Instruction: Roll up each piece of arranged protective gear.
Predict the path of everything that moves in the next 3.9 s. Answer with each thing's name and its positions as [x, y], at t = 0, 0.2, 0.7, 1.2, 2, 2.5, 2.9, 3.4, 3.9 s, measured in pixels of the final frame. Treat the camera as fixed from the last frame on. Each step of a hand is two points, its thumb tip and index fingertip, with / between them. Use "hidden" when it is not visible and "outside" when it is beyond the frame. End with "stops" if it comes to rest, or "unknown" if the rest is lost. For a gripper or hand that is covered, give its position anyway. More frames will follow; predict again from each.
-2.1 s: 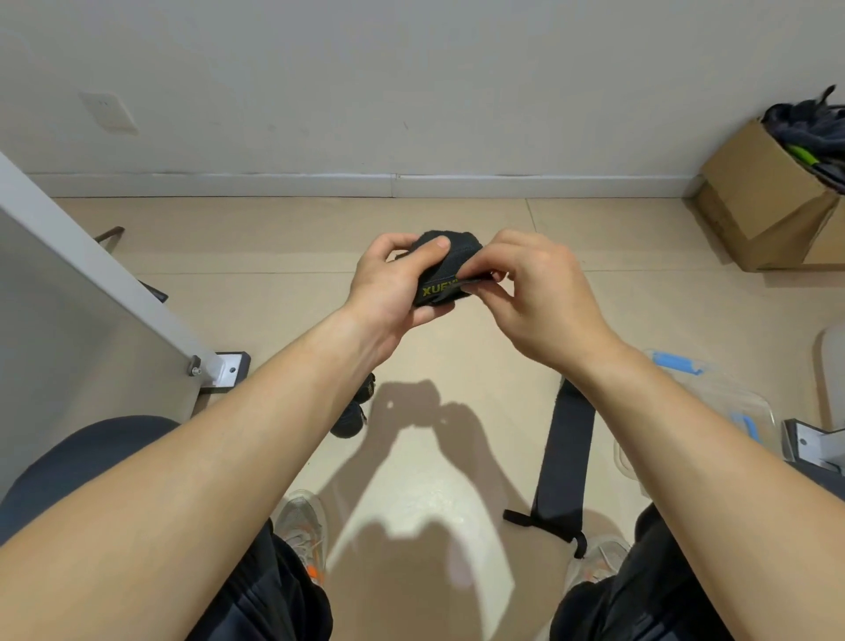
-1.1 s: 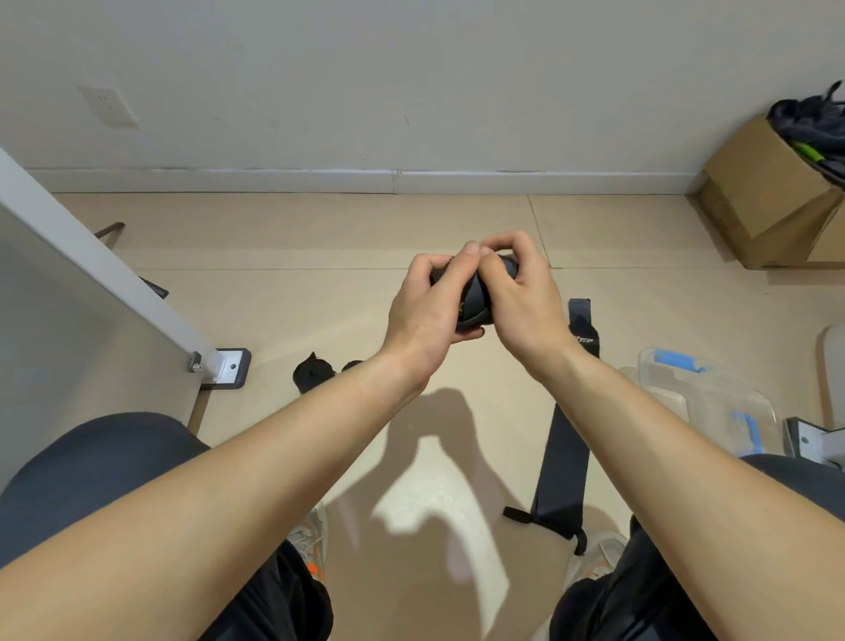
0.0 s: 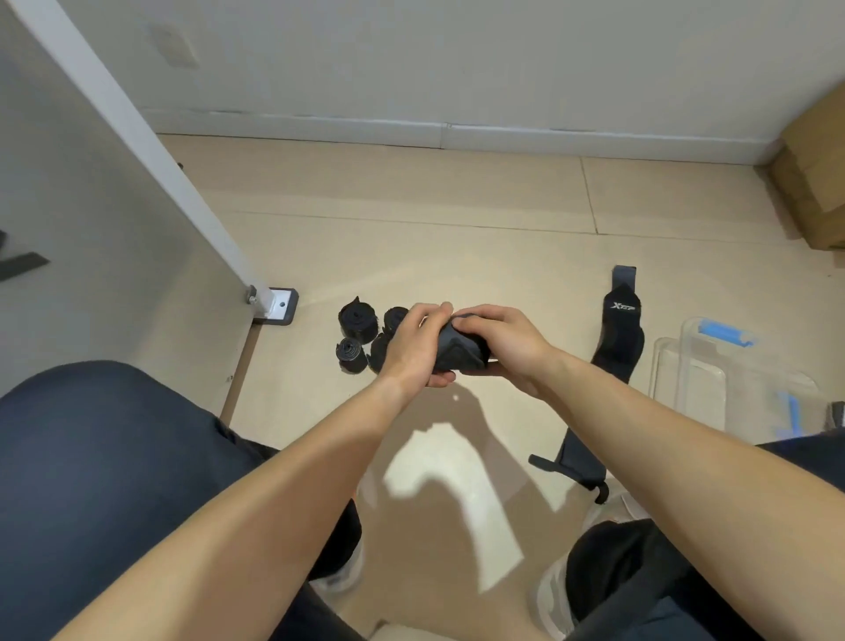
black wrist wrap with yellow lettering: [459, 346] [440, 359] [451, 344] [438, 324] stops
black wrist wrap with white XTEP logo: [614, 363] [614, 363] [614, 363] [614, 363] [635, 350] [641, 344] [641, 337] [631, 330] [628, 281]
left hand: [450, 308]/[453, 324] [426, 329]/[433, 346] [427, 354]/[436, 340] [433, 342]/[426, 330] [568, 443]/[562, 429] [564, 434]/[563, 441] [559, 379]/[545, 391] [546, 277]/[551, 274] [581, 182]/[582, 139]
right hand: [455, 323]/[447, 325] [438, 336]/[430, 343] [443, 334]/[461, 330] [441, 318]/[447, 308] [611, 429]/[623, 430] [597, 426]/[599, 432] [594, 383]/[584, 393] [586, 290]/[582, 277] [596, 192]/[589, 186]

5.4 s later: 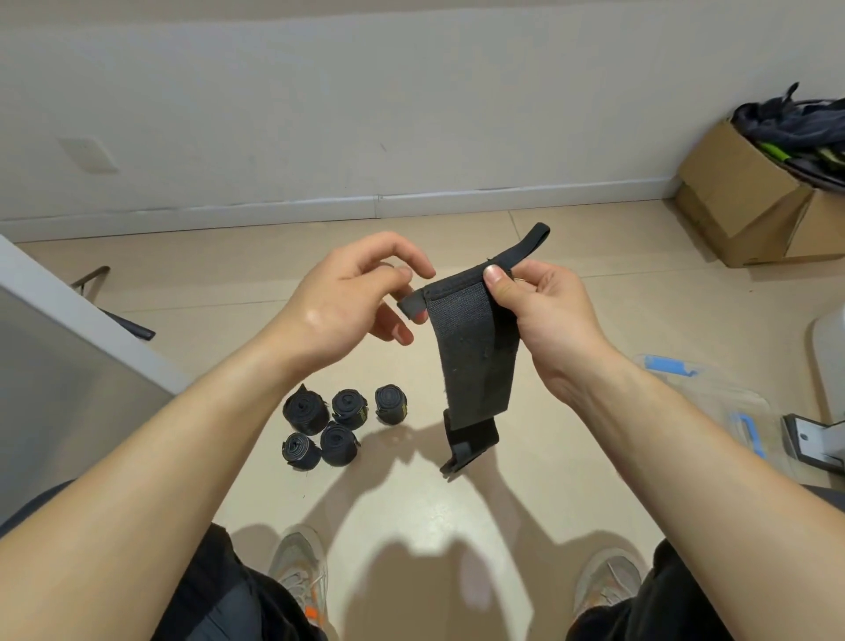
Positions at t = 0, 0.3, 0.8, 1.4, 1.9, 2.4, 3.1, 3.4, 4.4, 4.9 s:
black wrist wrap with white XTEP logo: [475, 363] [478, 361] [469, 362] [460, 359] [453, 361] [456, 360] [448, 366] [454, 367] [456, 374] [450, 366]
left hand: [399, 278]/[426, 284] [428, 303]/[431, 299] [448, 284]/[441, 276] [459, 267]/[460, 263] [450, 264]/[447, 262] [456, 268]/[443, 268] [452, 272]/[444, 274] [464, 274]/[455, 279] [463, 284]/[460, 286] [461, 278]/[452, 272]
right hand: [488, 270]/[477, 280] [490, 269]/[479, 282] [488, 268]/[476, 284] [484, 267]/[478, 270] [486, 269]/[495, 263] [475, 281]/[490, 270] [465, 286]/[473, 275] [471, 284]/[485, 278] [465, 297]/[468, 280] [463, 294]/[460, 283]

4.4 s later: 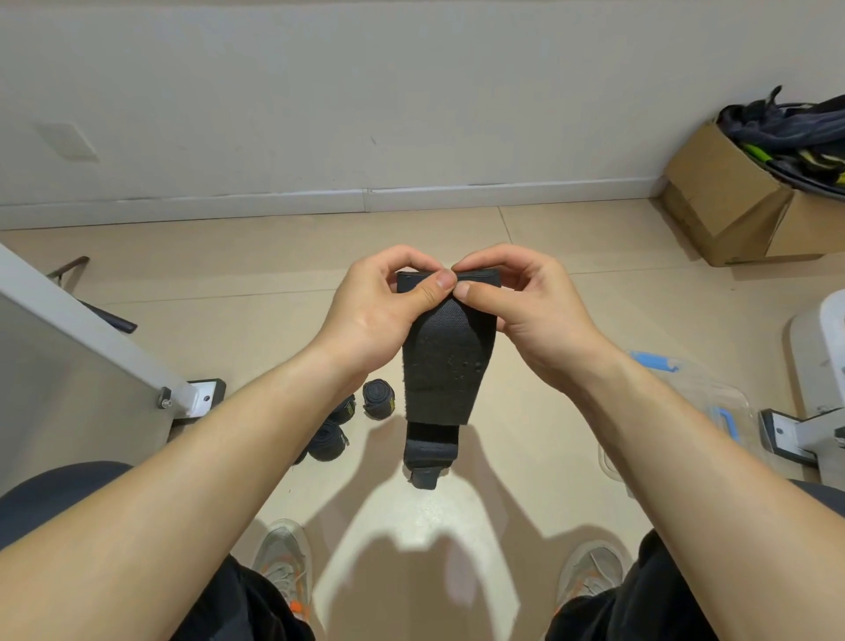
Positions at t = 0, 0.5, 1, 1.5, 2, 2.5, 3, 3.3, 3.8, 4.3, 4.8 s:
black wrist wrap with white XTEP logo: [442, 366] [437, 358] [459, 365] [438, 358] [458, 361] [433, 359] [456, 358] [439, 360] [450, 353] [450, 351] [444, 345]
left hand: [451, 276]/[447, 279] [448, 270]/[439, 264] [466, 294]/[453, 276] [439, 283]/[441, 279] [449, 291]/[451, 281] [448, 287]/[445, 265] [456, 253]/[442, 281] [452, 266]/[435, 273] [450, 252]/[456, 285] [453, 277]/[440, 271] [452, 283]/[447, 266]
right hand: [452, 289]/[455, 271] [451, 286]/[447, 275] [465, 269]/[451, 278] [453, 280]/[448, 279] [459, 283]/[457, 280] [455, 272]/[446, 279] [461, 275]/[460, 276] [459, 267]/[459, 275] [454, 275]/[454, 282] [462, 262]/[455, 277] [467, 251]/[441, 276]

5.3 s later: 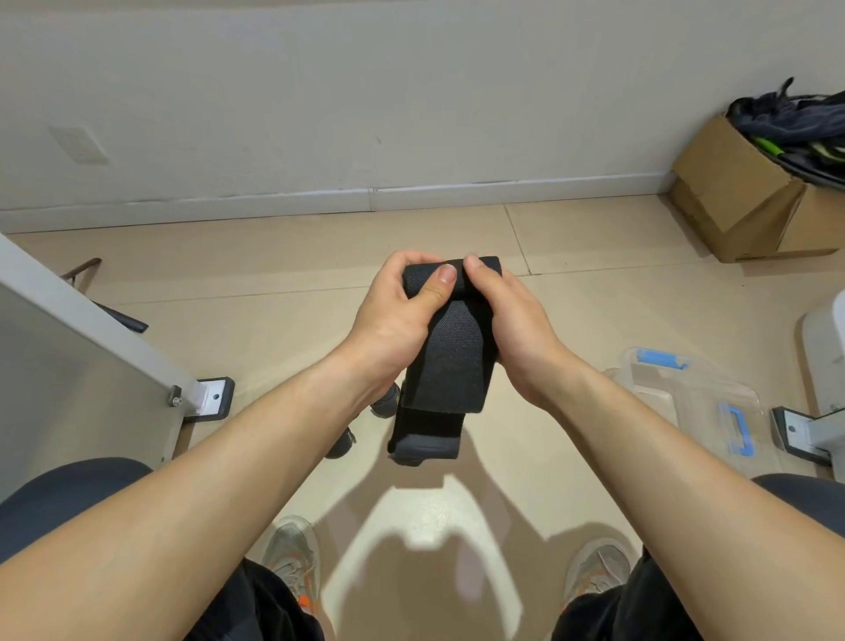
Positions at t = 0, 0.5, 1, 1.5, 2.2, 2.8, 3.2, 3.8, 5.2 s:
left hand: [452, 272]/[446, 265] [453, 272]/[443, 258] [451, 272]/[443, 261] [456, 263]/[445, 271] [462, 277]/[446, 266] [447, 273]/[436, 266] [460, 270]/[457, 277] [457, 263]/[456, 277] [435, 275]/[413, 237]
right hand: [463, 257]/[445, 276] [461, 259]/[459, 273] [463, 251]/[447, 269] [457, 263]/[457, 274] [467, 245]/[454, 269] [456, 246]/[436, 270] [467, 267]/[454, 274] [462, 265]/[459, 272] [439, 298]/[438, 302]

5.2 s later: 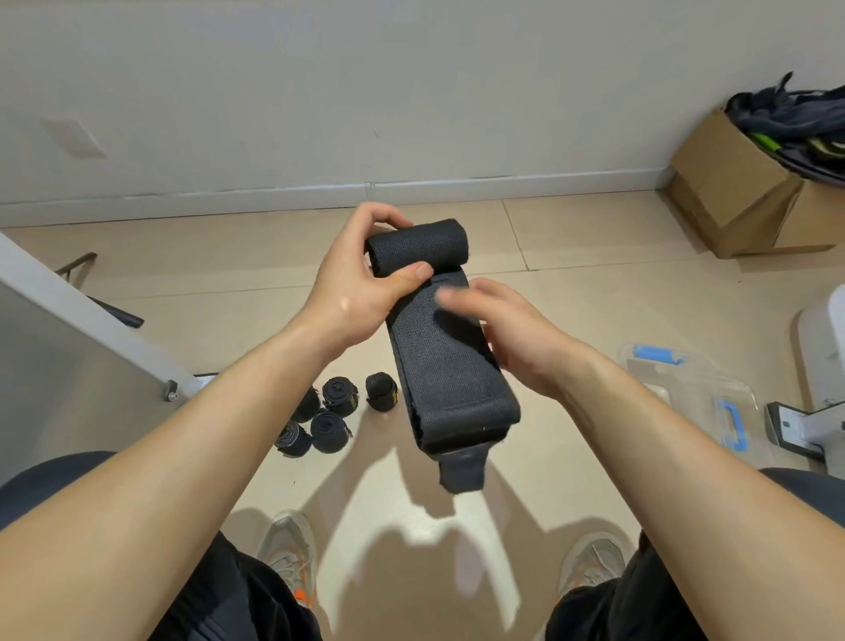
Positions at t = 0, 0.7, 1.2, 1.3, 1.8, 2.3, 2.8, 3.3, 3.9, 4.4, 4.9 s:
black wrist wrap with white XTEP logo: [438, 324] [451, 334] [452, 333] [448, 330] [447, 326] [449, 317] [437, 321] [390, 279] [427, 297] [450, 316] [447, 312]
left hand: [429, 269]/[407, 230] [435, 257]/[441, 270] [454, 258]/[443, 262] [452, 256]/[442, 265] [442, 246]/[455, 266] [453, 263]/[446, 264] [431, 264]/[437, 272] [354, 224]/[355, 230] [423, 264]/[406, 224] [461, 288]/[447, 258] [451, 287]/[436, 257]
right hand: [433, 291]/[433, 296] [446, 273]/[447, 268] [460, 258]/[444, 266] [457, 256]/[446, 262] [453, 267]/[449, 262] [457, 259]/[446, 268] [444, 268]/[440, 276] [425, 302]/[435, 321] [453, 256]/[458, 255] [458, 254]/[437, 265] [458, 237]/[431, 270]

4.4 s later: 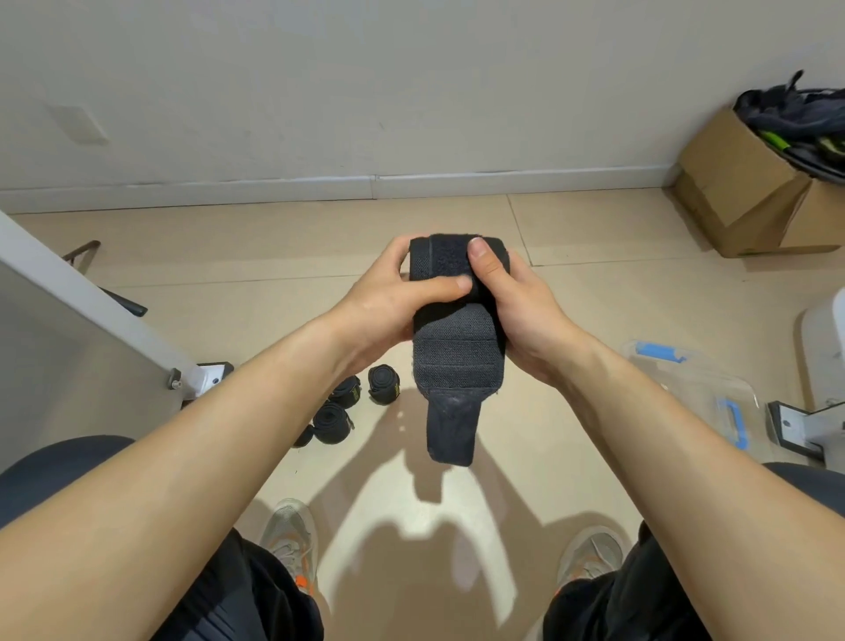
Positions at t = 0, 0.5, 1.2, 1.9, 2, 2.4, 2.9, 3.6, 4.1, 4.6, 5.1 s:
black wrist wrap with white XTEP logo: [457, 307] [454, 303] [397, 259] [399, 258] [402, 256] [451, 296] [448, 296] [424, 284] [463, 302] [459, 317] [435, 298]
left hand: [470, 278]/[455, 249] [459, 278]/[445, 248] [381, 213]/[371, 220] [401, 230]/[374, 208] [402, 223]/[379, 202] [464, 284]/[450, 237] [438, 254]/[450, 273] [426, 269]/[417, 265] [444, 258]/[465, 270] [459, 278]/[465, 270] [409, 264]/[420, 268]
right hand: [467, 245]/[445, 256] [468, 227]/[439, 261] [438, 291]/[454, 293] [444, 323]/[452, 315] [437, 328]/[460, 337] [479, 232]/[439, 266] [459, 269]/[443, 272] [451, 291]/[447, 288] [471, 271]/[477, 273] [459, 267]/[456, 273] [456, 261]/[456, 250]

